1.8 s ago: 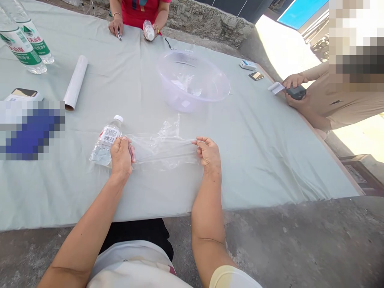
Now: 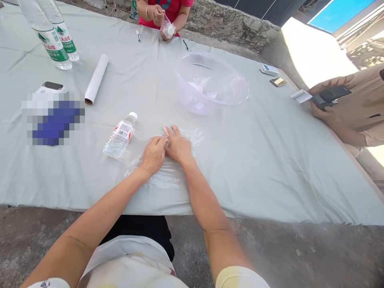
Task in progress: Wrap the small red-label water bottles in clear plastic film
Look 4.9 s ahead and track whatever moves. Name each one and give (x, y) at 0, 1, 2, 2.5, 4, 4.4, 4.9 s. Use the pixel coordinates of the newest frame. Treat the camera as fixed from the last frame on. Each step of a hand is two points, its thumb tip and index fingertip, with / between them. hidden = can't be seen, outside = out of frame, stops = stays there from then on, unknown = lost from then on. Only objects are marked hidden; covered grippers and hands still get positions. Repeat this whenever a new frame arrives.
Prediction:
small red-label water bottle: (121, 136) (121, 136) (121, 136) (137, 133) (173, 146) (175, 149) (175, 149)
clear plastic film sheet: (165, 160) (167, 157) (140, 156) (140, 156) (140, 156) (140, 156) (135, 156)
left hand: (160, 147)/(169, 145) (165, 153)/(159, 138) (164, 154)/(155, 138) unknown
right hand: (164, 143)/(164, 128) (206, 132)/(203, 139) (86, 140)/(101, 128) (125, 134)/(129, 119) (161, 155)/(171, 141) (180, 161)/(184, 161) (183, 158)/(181, 162)

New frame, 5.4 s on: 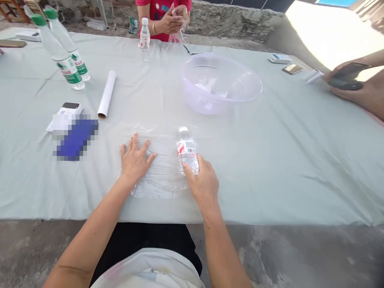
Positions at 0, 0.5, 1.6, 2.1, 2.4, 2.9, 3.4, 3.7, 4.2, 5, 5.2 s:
small red-label water bottle: (187, 152) (186, 149) (186, 150) (171, 150) (170, 149) (170, 151) (172, 152) (172, 152) (172, 152) (172, 152) (168, 152)
clear plastic film sheet: (161, 162) (163, 159) (172, 165) (154, 160) (148, 161) (146, 159) (145, 165) (145, 165) (152, 169) (155, 165) (148, 168)
left hand: (154, 153)/(149, 142) (129, 143)/(121, 133) (184, 125)/(188, 123) (172, 120)/(176, 120) (165, 118)/(167, 119) (155, 108)/(158, 106) (155, 110)/(157, 108) (151, 111)/(153, 108) (149, 153)/(158, 150) (143, 169)/(142, 148) (142, 173)/(140, 149)
right hand: (186, 162)/(194, 155) (187, 162)/(191, 153) (189, 166)/(194, 164) (168, 171)/(175, 163) (167, 174)/(170, 164) (172, 150)/(174, 137) (118, 248)/(124, 218) (130, 203)/(126, 197) (107, 203)/(110, 187) (192, 152)/(190, 145) (174, 154)/(172, 146)

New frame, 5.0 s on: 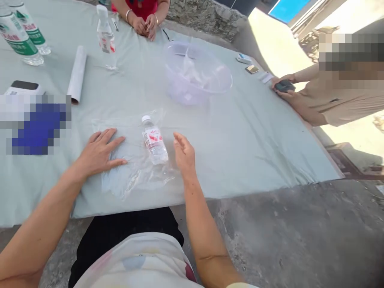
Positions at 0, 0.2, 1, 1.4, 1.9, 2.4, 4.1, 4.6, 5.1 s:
small red-label water bottle: (154, 141) (150, 142) (136, 146) (136, 146) (111, 151) (67, 155) (112, 141) (138, 55) (136, 65)
clear plastic film sheet: (138, 156) (130, 160) (125, 161) (123, 161) (110, 164) (70, 151) (111, 147) (137, 55) (135, 64)
left hand: (125, 160)/(123, 139) (124, 165)/(120, 140) (119, 166)/(118, 141) (120, 166)/(118, 138) (97, 143)/(86, 115) (101, 176)/(77, 152) unknown
right hand: (173, 141)/(171, 134) (157, 143)/(154, 135) unknown

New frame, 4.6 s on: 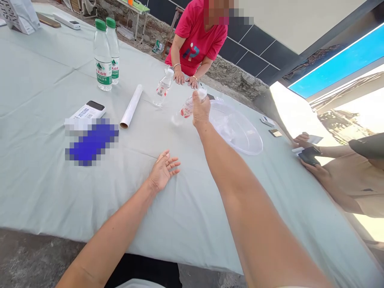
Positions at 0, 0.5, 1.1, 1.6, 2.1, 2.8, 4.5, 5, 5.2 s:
small red-label water bottle: (192, 104) (195, 68) stops
clear plastic film sheet: (192, 104) (195, 68) stops
clear plastic film sheet: hidden hidden hidden (183, 163) (190, 178) (183, 166) (188, 180) (176, 177) (171, 175)
left hand: (170, 154)/(169, 151) (174, 157)/(171, 153) (178, 160)/(175, 154) (179, 156)/(181, 163) (193, 176)/(186, 175) (155, 151)/(152, 147) (190, 162)/(196, 162) (171, 162)/(167, 151) (169, 161)/(159, 146)

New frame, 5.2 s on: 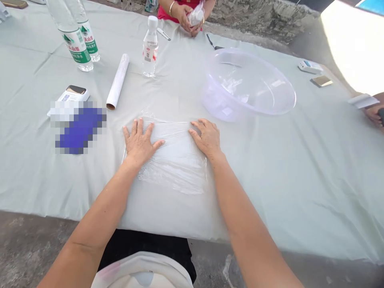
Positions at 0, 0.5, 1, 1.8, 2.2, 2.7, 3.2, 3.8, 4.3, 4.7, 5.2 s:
small red-label water bottle: (150, 48) (150, 48) (166, 79) (201, 147) (195, 152) (195, 152) (195, 152) (193, 150) (194, 155) (195, 148) (195, 151)
clear plastic film sheet: (169, 154) (165, 156) (165, 156) (165, 156) (165, 156) (165, 156) (168, 155) (163, 147) (164, 150) (161, 146) (157, 143)
right hand: (191, 131)/(191, 124) (147, 75)/(161, 58) unknown

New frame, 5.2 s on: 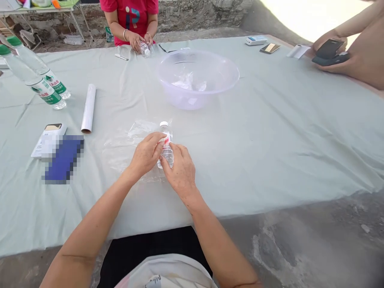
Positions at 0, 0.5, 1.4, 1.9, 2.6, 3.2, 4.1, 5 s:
small red-label water bottle: (165, 146) (156, 147) (154, 150) (146, 151) (144, 152) (148, 141) (138, 134) (160, 143)
clear plastic film sheet: (133, 150) (141, 155) (129, 149) (129, 145) (134, 143) (137, 134) (136, 133) (161, 142)
left hand: (160, 143)/(166, 140) (152, 146)/(150, 144) (168, 178)/(156, 164) (127, 180)/(128, 186) (150, 181)/(158, 178) (132, 152)/(138, 137) (124, 125)/(123, 125) (136, 136)/(147, 143)
right hand: (162, 156)/(167, 145) (168, 134)/(161, 131) (154, 131)/(151, 134) (157, 133)/(157, 140) (158, 155)/(155, 150) (159, 146)/(155, 133) (151, 141)/(145, 131) (168, 120)/(163, 127)

